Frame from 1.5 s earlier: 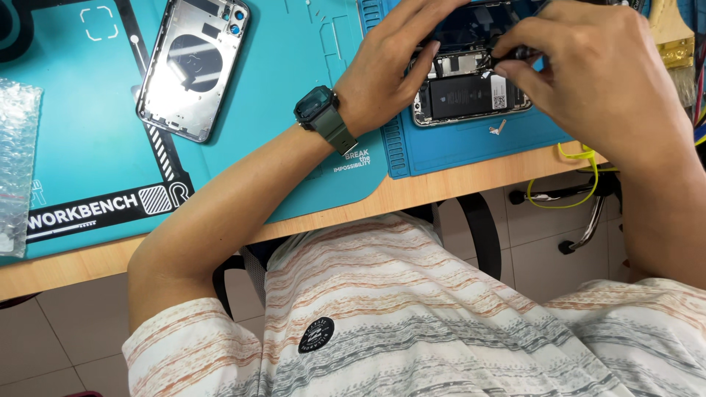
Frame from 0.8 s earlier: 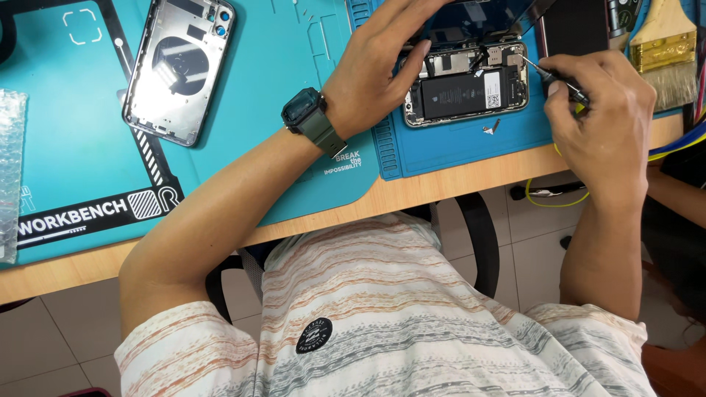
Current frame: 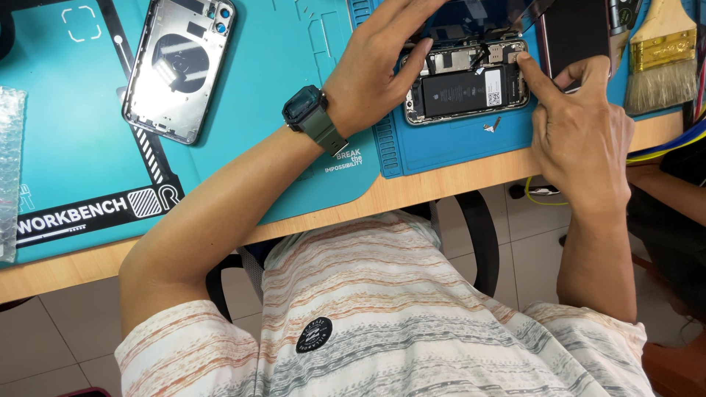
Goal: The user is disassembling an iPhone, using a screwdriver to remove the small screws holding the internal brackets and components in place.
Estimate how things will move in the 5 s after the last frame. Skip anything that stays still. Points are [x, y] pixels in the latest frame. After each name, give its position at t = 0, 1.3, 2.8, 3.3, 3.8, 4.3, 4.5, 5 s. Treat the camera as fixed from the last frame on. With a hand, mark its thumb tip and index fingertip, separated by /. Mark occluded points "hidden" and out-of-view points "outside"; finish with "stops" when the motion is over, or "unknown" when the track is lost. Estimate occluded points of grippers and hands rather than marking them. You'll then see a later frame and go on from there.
black precision screwdriver: hidden [530, 35] hidden [526, 30] [558, 55] [557, 77] [563, 82] [576, 72]
right hand: [550, 104]/[525, 58] [510, 28]/[534, 24] unknown

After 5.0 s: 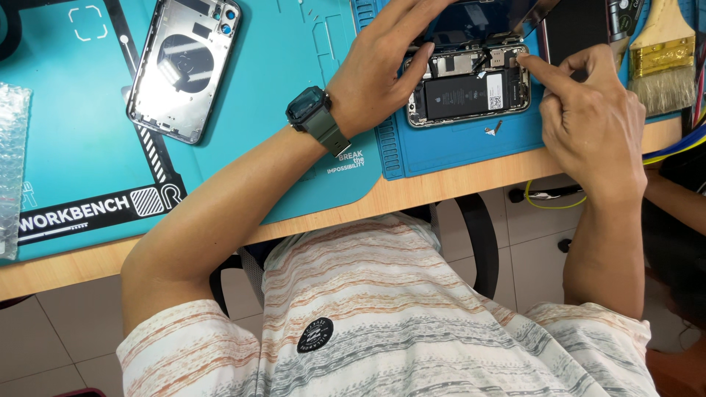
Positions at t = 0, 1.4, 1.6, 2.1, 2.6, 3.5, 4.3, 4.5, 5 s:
black precision screwdriver: [578, 76] [557, 97] [576, 92] [526, 70] [525, 69] [489, 63] [516, 57] [552, 54] [551, 90]
right hand: [567, 94]/[527, 59] [564, 102]/[550, 70] [553, 78]/[566, 73] [505, 62]/[518, 62] [504, 62]/[515, 62] [489, 74]/[484, 50] [485, 73]/[496, 47] [529, 60]/[532, 50] [546, 92]/[541, 71]

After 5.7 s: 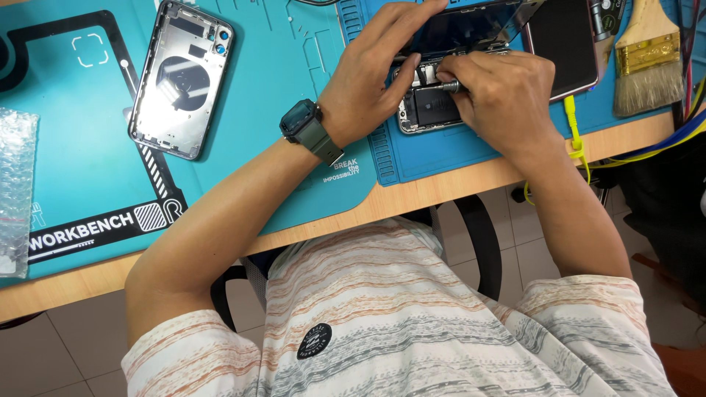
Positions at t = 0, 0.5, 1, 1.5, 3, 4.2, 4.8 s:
black precision screwdriver: [450, 86] [541, 62] [561, 67] [497, 73] [481, 71] [548, 84] [560, 83]
right hand: [462, 67]/[448, 74] [527, 52]/[534, 58] [542, 60]/[548, 42] [471, 65]/[495, 70] [463, 79]/[471, 58] [546, 85]/[532, 70] [544, 101]/[512, 64]

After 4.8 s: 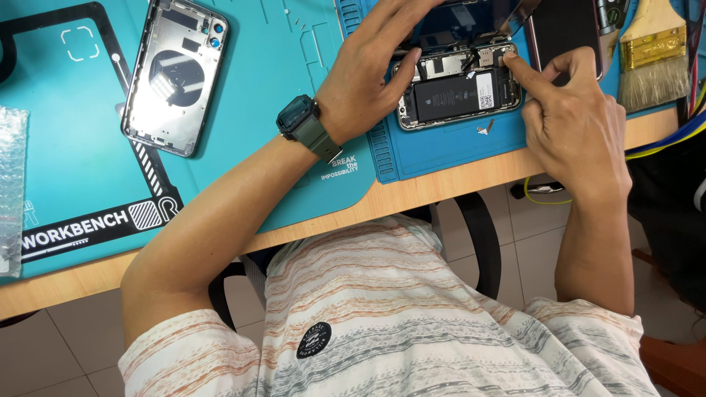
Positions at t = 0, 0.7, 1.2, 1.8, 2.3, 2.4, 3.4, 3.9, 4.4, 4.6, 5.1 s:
black precision screwdriver: [561, 79] hidden hidden [555, 96] [500, 56] [496, 53] [462, 54] stops
black iPhone display panel: [470, 22] [470, 21] [472, 21] [470, 21] [468, 20] [469, 19] [444, 24] stops
right hand: [545, 98]/[513, 60] [547, 99]/[516, 58] [544, 104]/[515, 66] [545, 85]/[543, 71] [477, 50]/[496, 48] [471, 47]/[491, 45] [460, 53]/[464, 46] stops

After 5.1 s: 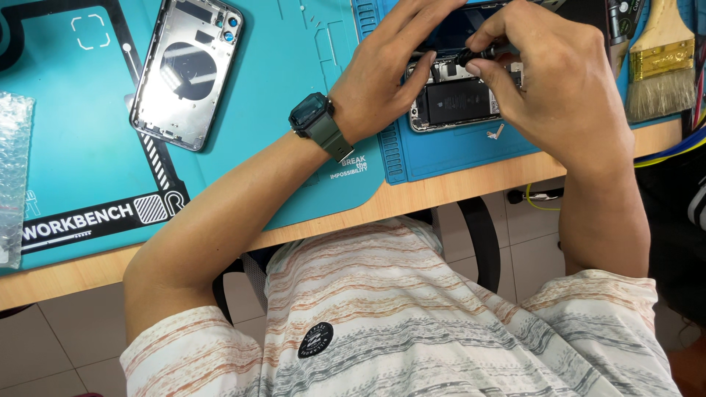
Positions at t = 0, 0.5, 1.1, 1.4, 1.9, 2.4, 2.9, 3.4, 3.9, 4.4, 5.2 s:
black precision screwdriver: [477, 56] [476, 56] [478, 51] [480, 53] [482, 57] [578, 92] [558, 92] hidden hidden hidden hidden
black iPhone display panel: [459, 26] [458, 27] [452, 30] [453, 29] [469, 24] [486, 25] stops
right hand: [478, 58]/[483, 48] [476, 58]/[482, 47] [456, 74]/[477, 37] [464, 60]/[485, 44] [471, 65]/[480, 52] [563, 91]/[581, 79] [549, 84]/[553, 77] [543, 94]/[523, 60] [545, 100]/[525, 60] [543, 99]/[528, 64] [554, 104]/[533, 64]

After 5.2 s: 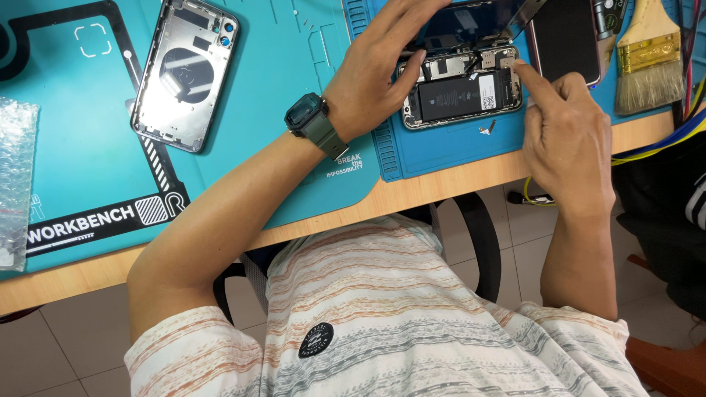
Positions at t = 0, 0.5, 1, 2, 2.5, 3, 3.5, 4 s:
black precision screwdriver: hidden [556, 97] hidden hidden [526, 91] hidden hidden hidden
right hand: [543, 101]/[521, 64] [554, 93]/[550, 84] [515, 73]/[510, 75] [490, 69]/[473, 75] [495, 76]/[499, 72] [474, 73]/[478, 70] [471, 73]/[473, 70] [476, 74]/[472, 76]

